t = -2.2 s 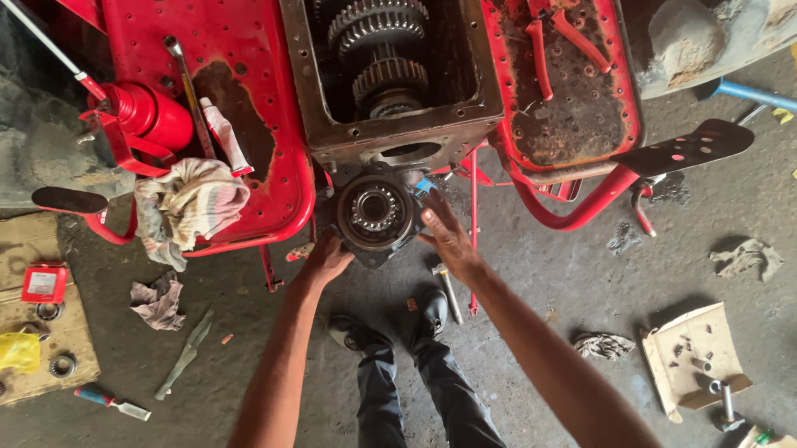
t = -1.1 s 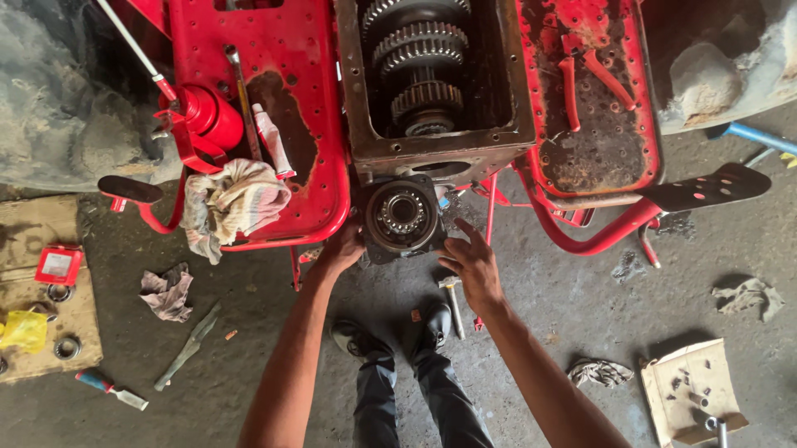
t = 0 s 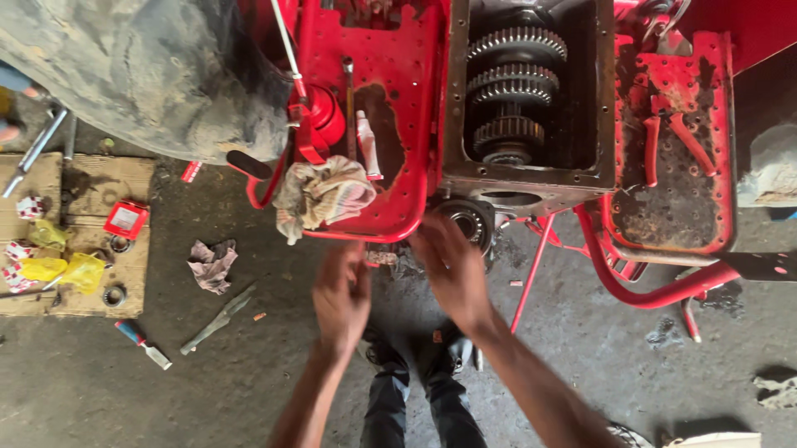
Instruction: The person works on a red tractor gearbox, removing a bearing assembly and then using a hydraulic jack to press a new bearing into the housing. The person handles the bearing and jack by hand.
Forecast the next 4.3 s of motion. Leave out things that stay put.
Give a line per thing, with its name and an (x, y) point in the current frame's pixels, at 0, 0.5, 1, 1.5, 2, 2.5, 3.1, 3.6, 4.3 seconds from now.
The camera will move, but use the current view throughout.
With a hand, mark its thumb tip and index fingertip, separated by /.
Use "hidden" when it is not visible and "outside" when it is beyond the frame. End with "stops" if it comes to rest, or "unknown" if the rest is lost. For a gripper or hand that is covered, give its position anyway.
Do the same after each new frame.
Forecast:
red and white sealant tube: (367, 146) (386, 145) (418, 331) (437, 318) (451, 319) (432, 313) (421, 301) (426, 288) (421, 284)
left hand: (361, 258)/(359, 235) (357, 226)/(346, 193) (413, 296)/(423, 293) (424, 294)/(430, 295) (431, 296)/(427, 301) (422, 295)/(414, 303) (409, 270)/(397, 281) (399, 269)/(406, 266) (402, 281)/(412, 262)
right hand: (419, 240)/(420, 220) (383, 174)/(385, 186) (414, 344)/(406, 348) (440, 333)/(439, 336) (453, 336)/(457, 327) (439, 326)/(442, 320) (429, 314)/(432, 315) (430, 283)/(419, 287) (429, 274)/(408, 279)

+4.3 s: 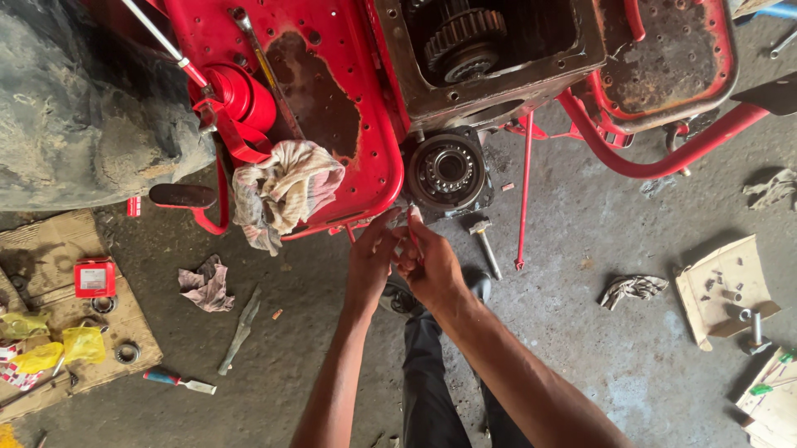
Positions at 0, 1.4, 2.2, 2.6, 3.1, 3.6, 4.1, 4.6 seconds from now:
round bearing and gear assembly with square flange: (447, 171) (447, 171) (447, 171) (440, 170) (434, 174) (456, 183) (458, 205) (457, 231)
red and white sealant tube: (415, 231) (446, 267) (479, 146) (469, 146) (472, 156) (486, 168) (497, 195) (462, 189)
left hand: (394, 236)/(396, 212) (418, 270)/(429, 241) (422, 208)/(417, 188) (414, 209)/(408, 192) (390, 200)/(395, 185) (391, 208)/(409, 214) (412, 205)/(412, 214) (418, 216)/(417, 225)
right hand: (418, 217)/(399, 231) (446, 241)/(425, 259) (477, 152)/(472, 136) (469, 154)/(462, 147) (471, 158)/(469, 154) (488, 174)/(483, 161) (497, 203)/(490, 184) (470, 188)/(463, 186)

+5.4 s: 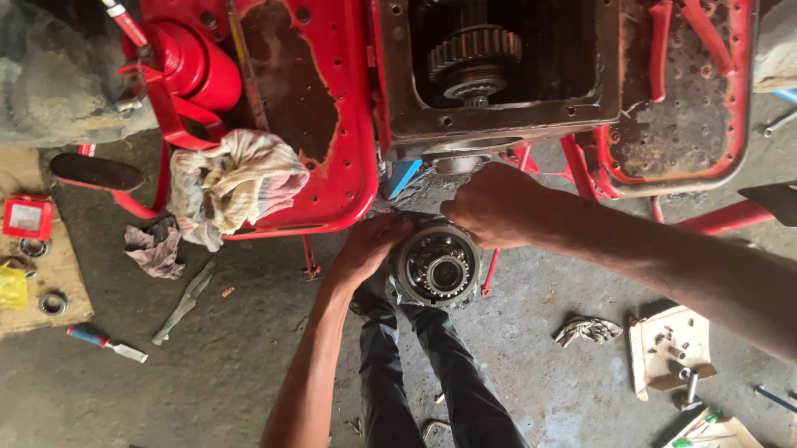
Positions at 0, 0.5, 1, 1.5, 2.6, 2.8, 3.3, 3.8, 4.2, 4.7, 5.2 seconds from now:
round bearing and gear assembly with square flange: (438, 264) (438, 260) (438, 257) (445, 267) (443, 263) (441, 256) (439, 252) (446, 241) (453, 198) (465, 197) (480, 186)
red and white sealant tube: (471, 219) (486, 223) (493, 278) (398, 313) (453, 309) (456, 309) (480, 244) (522, 202) (527, 197) (527, 242) (519, 227)
left hand: (407, 226)/(401, 239) (405, 222)/(394, 237) (400, 226)/(396, 235) (397, 261)/(401, 264) (391, 269)/(385, 278) (391, 263)/(384, 274) (390, 263)/(387, 272) (396, 250)/(391, 261) (409, 227)/(405, 241) (427, 234)/(431, 245) (431, 208)/(423, 221)
right hand: (476, 228)/(473, 216) (499, 235)/(502, 233) (481, 285)/(488, 296) (401, 298)/(389, 305) (456, 309)/(449, 329) (460, 311)/(456, 329) (482, 238)/(486, 255) (521, 195)/(523, 208) (537, 177)/(524, 184) (534, 223)/(516, 224) (526, 217)/(505, 216)

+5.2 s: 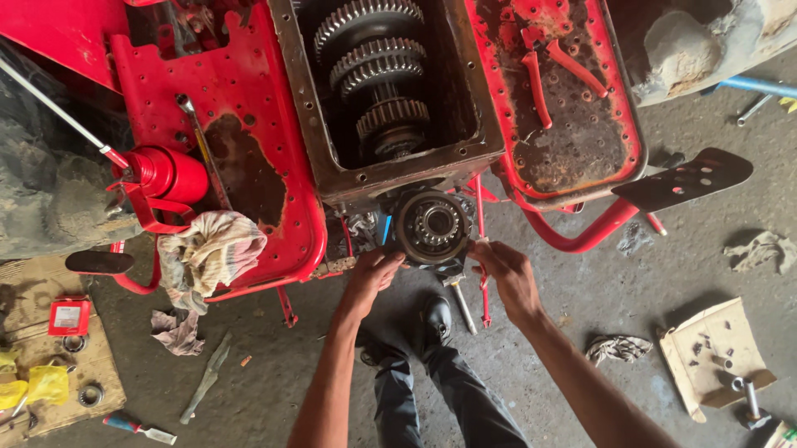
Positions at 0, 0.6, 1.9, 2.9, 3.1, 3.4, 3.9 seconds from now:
round bearing and gear assembly with square flange: (433, 225) (444, 221) (478, 214) (489, 216) stops
red and white sealant tube: (482, 255) (489, 245) (528, 270) (436, 307) (434, 319) (462, 354) (422, 353)
left hand: (401, 252)/(397, 265) (427, 261)/(428, 272) (471, 258)/(469, 261) (416, 318)/(423, 297) (415, 334)/(423, 318) (434, 373)/(442, 356) (379, 367)/(391, 368)
right hand: (484, 245)/(470, 248) (493, 230)/(480, 240) (529, 262)/(517, 259) (446, 314)/(435, 322) (444, 328)/(440, 337) (469, 381)/(461, 373) (436, 378)/(436, 385)

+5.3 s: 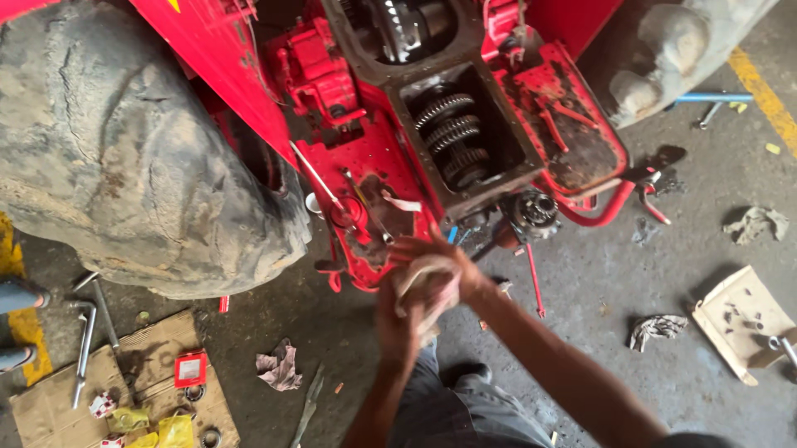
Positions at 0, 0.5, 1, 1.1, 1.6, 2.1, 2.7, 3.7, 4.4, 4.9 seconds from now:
round bearing and gear assembly with square flange: (536, 212) (536, 212) (536, 212) (536, 212) (536, 212) (536, 212) (541, 218) (515, 256) stops
white and pink striped rag: (426, 290) (559, 327) (472, 281) (481, 301) (375, 239) (392, 252) stops
left hand: (422, 292)/(401, 268) (561, 349)/(565, 324) (471, 259)/(460, 251) (478, 280)/(458, 263) (365, 224)/(357, 207) (522, 271)/(494, 236) (511, 249)/(497, 223) (494, 292)/(480, 264) (496, 283)/(492, 256) (493, 285)/(488, 261)
right hand: (432, 216)/(388, 232) (586, 287)/(562, 247) (553, 282)/(515, 260) (504, 267)/(466, 258) (485, 337)/(467, 321) (554, 259)/(559, 229) (553, 246)/(543, 231) (524, 313)/(517, 286) (534, 291)/(527, 267) (537, 295)/(527, 268)

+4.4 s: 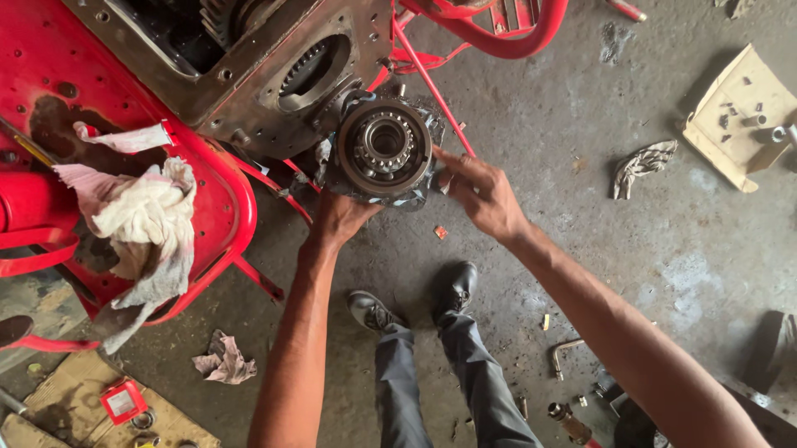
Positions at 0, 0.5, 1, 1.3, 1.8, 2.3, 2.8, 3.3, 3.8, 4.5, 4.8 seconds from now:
round bearing and gear assembly with square flange: (384, 148) (385, 155) (386, 156) (388, 153) (386, 155) (385, 150) (384, 149) (374, 148) (370, 153) (373, 161) (381, 158)
left hand: (398, 193)/(379, 151) (398, 196)/(379, 162) (402, 196)/(384, 164) (401, 189)/(380, 154) (402, 191)/(382, 161) (377, 173)/(382, 162) (401, 174)/(383, 155) (377, 166)/(376, 161) (354, 172)/(367, 154) (412, 179)/(353, 160) (417, 180)/(351, 160)
right hand: (458, 184)/(437, 151) (463, 190)/(436, 154) (466, 208)/(433, 173) (467, 178)/(440, 135) (458, 176)/(436, 140) (462, 206)/(439, 164) (453, 208)/(435, 164) (464, 206)/(443, 171) (454, 193)/(431, 152) (425, 237)/(432, 179) (442, 217)/(432, 178)

